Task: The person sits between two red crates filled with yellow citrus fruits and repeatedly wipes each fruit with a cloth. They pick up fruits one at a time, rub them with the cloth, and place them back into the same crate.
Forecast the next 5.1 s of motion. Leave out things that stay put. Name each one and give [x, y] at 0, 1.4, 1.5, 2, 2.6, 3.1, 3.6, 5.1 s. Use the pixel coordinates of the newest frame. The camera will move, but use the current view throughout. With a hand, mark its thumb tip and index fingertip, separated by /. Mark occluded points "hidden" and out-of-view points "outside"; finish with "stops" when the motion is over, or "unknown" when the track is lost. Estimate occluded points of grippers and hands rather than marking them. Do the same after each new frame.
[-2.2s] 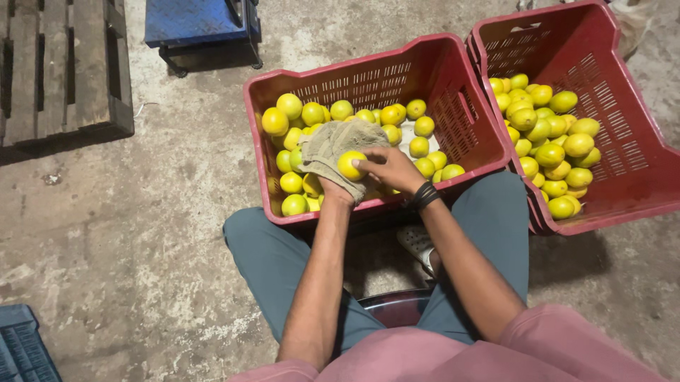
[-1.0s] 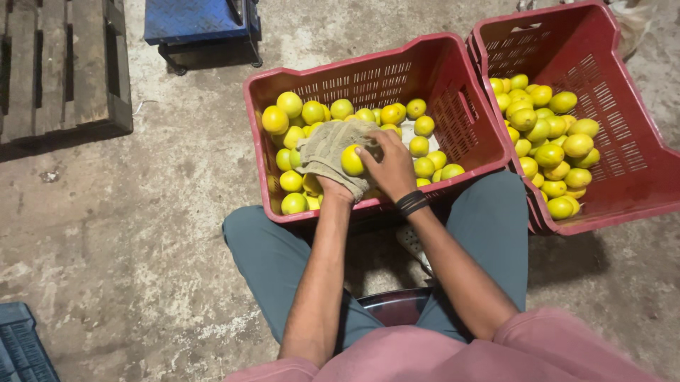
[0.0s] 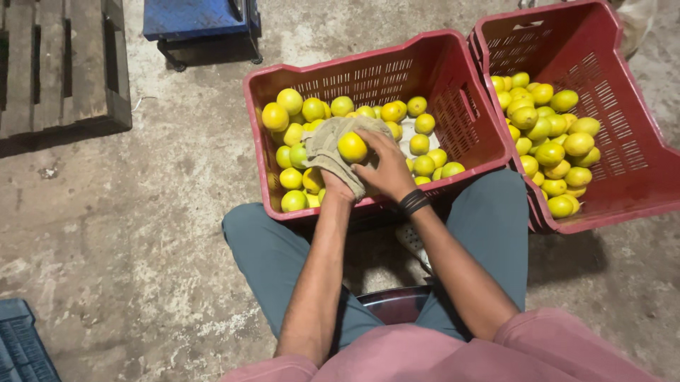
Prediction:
beige wiping cloth: [334, 147] [348, 152] [346, 151] [338, 152] [336, 150] [329, 146] [332, 151] [333, 156]
yellow citrus fruit: [353, 146] [405, 150] [479, 127] hidden hidden hidden hidden hidden
yellow-green citrus fruit: hidden hidden hidden hidden [386, 107] [349, 160] [355, 153] [354, 156]
left hand: [326, 140]/[348, 127] [324, 143]/[346, 127] [318, 148]/[340, 130] [313, 151]/[332, 129] [309, 147]/[331, 126] [315, 143]/[335, 127] [319, 143]/[342, 127] [319, 146]/[340, 128]
right hand: [355, 163]/[359, 129] [419, 145]/[387, 154] [467, 134]/[457, 126] [389, 139]/[390, 122] [385, 120]/[391, 96] [351, 175]/[351, 144] [355, 166]/[358, 137] [359, 169]/[357, 137]

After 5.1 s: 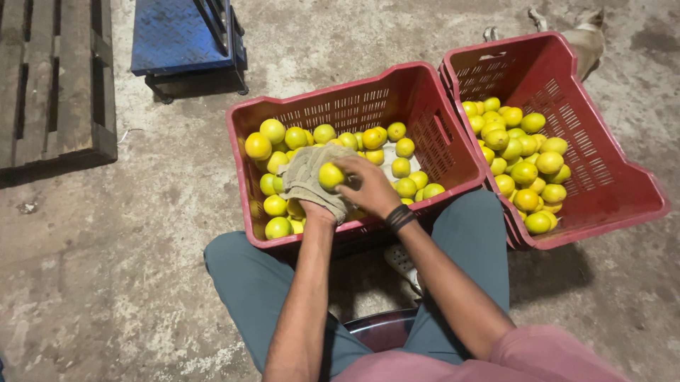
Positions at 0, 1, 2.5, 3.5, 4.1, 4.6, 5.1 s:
beige wiping cloth: [312, 176] [313, 168] [320, 169] stops
yellow-green citrus fruit: [331, 175] [335, 174] [342, 168] [333, 171] [336, 164] [345, 179] [342, 179]
left hand: [298, 167]/[319, 149] [299, 165]/[319, 148] [307, 159]/[325, 142] [311, 155]/[335, 149] [320, 154]/[344, 147] [318, 156]/[345, 147] [315, 158]/[343, 152]
right hand: [337, 188]/[334, 158] [332, 193]/[333, 162] [343, 181]/[345, 155] [333, 181]/[342, 160] [339, 182]/[340, 150] [353, 170]/[363, 163] [343, 177]/[353, 168]

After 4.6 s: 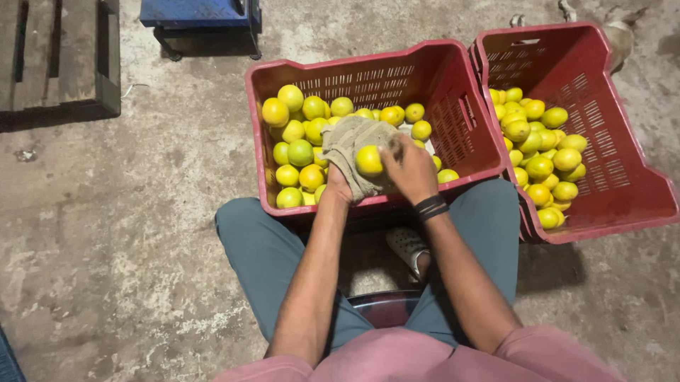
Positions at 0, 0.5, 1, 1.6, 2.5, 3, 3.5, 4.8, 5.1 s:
beige wiping cloth: [352, 149] [349, 147] [342, 155] [338, 150] [340, 151] [342, 148] [368, 151] [348, 147] [349, 150]
yellow-green citrus fruit: [370, 160] [367, 160] [356, 140] [358, 147] [361, 150] [362, 159] [447, 111] [537, 87] [537, 87]
orange-yellow citrus fruit: [390, 117] [390, 117] [390, 117] [390, 117] [390, 117] [390, 117] [390, 117] [406, 100] [382, 135]
left hand: [342, 135]/[371, 128] [340, 136]/[370, 132] [331, 137]/[358, 127] [339, 138]/[363, 131] [335, 136]/[361, 128] [331, 138]/[355, 127] [328, 139]/[356, 127] [317, 141]/[343, 122] [330, 135]/[359, 120]
right hand: [381, 152]/[389, 146] [368, 158]/[378, 151] [364, 174]/[362, 139] [354, 163]/[361, 132] [356, 165]/[360, 135] [368, 153]/[375, 139] [439, 116]/[459, 97] [406, 107]/[407, 88] [385, 152]/[380, 122]

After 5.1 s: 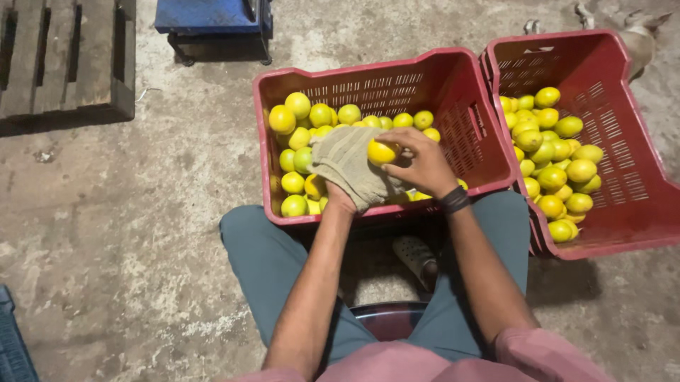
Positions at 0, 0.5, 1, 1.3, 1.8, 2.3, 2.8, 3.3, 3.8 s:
beige wiping cloth: [352, 162] [351, 155] [341, 162] [341, 158] [338, 157] [344, 156] [341, 156] [335, 156] [341, 150]
orange-yellow citrus fruit: [382, 151] [366, 173] [362, 159] [359, 168] [354, 167] [358, 174] [356, 175] [352, 158] [356, 170]
right hand: [386, 167]/[381, 137] [362, 183]/[371, 157] [364, 177]/[365, 144] [356, 172]/[368, 157] [360, 184]/[360, 152] [369, 183]/[370, 157] [357, 176]/[362, 157] [353, 178]/[356, 145] [355, 170]/[364, 144]

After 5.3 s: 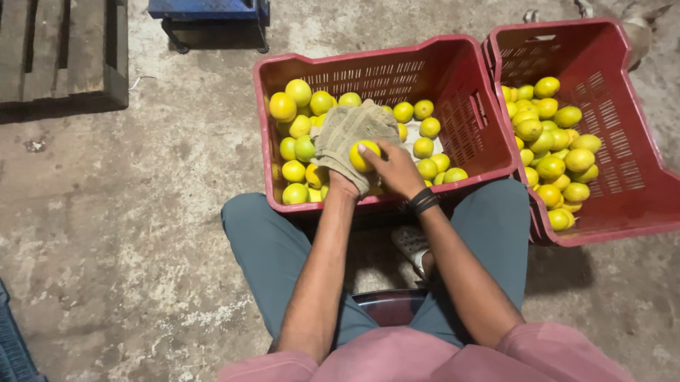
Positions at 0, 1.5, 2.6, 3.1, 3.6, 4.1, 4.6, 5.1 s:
orange-yellow citrus fruit: [364, 156] [362, 156] [365, 148] [366, 154] [360, 142] [362, 137] [360, 147] [370, 148]
left hand: [339, 135]/[360, 127] [336, 137]/[367, 128] [336, 136]/[359, 126] [337, 135]/[359, 125] [337, 138]/[360, 129] [333, 129]/[354, 114] [334, 138]/[358, 127] [332, 136]/[357, 123]
right hand: [360, 155]/[369, 144] [364, 153]/[373, 148] [366, 165]/[373, 131] [368, 152]/[375, 134] [356, 156]/[364, 126] [367, 150]/[372, 121] [360, 142]/[362, 132] [368, 163]/[369, 130]

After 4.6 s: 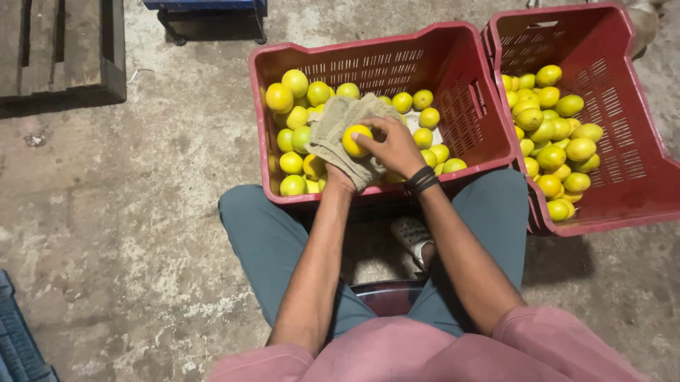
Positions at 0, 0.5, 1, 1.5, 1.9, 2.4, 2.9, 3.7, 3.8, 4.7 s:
orange-yellow citrus fruit: [357, 141] [368, 142] [356, 150] [361, 136] [356, 140] [355, 143] [362, 137] [361, 137] [367, 139] [371, 148]
right hand: [356, 136]/[359, 126] [366, 157]/[366, 124] [364, 153]/[358, 138] [359, 153]/[365, 121] [366, 129]/[365, 115] [353, 149]/[363, 130] [362, 152]/[364, 122] [369, 155]/[376, 128] [366, 150]/[377, 125] [364, 159]/[375, 128]

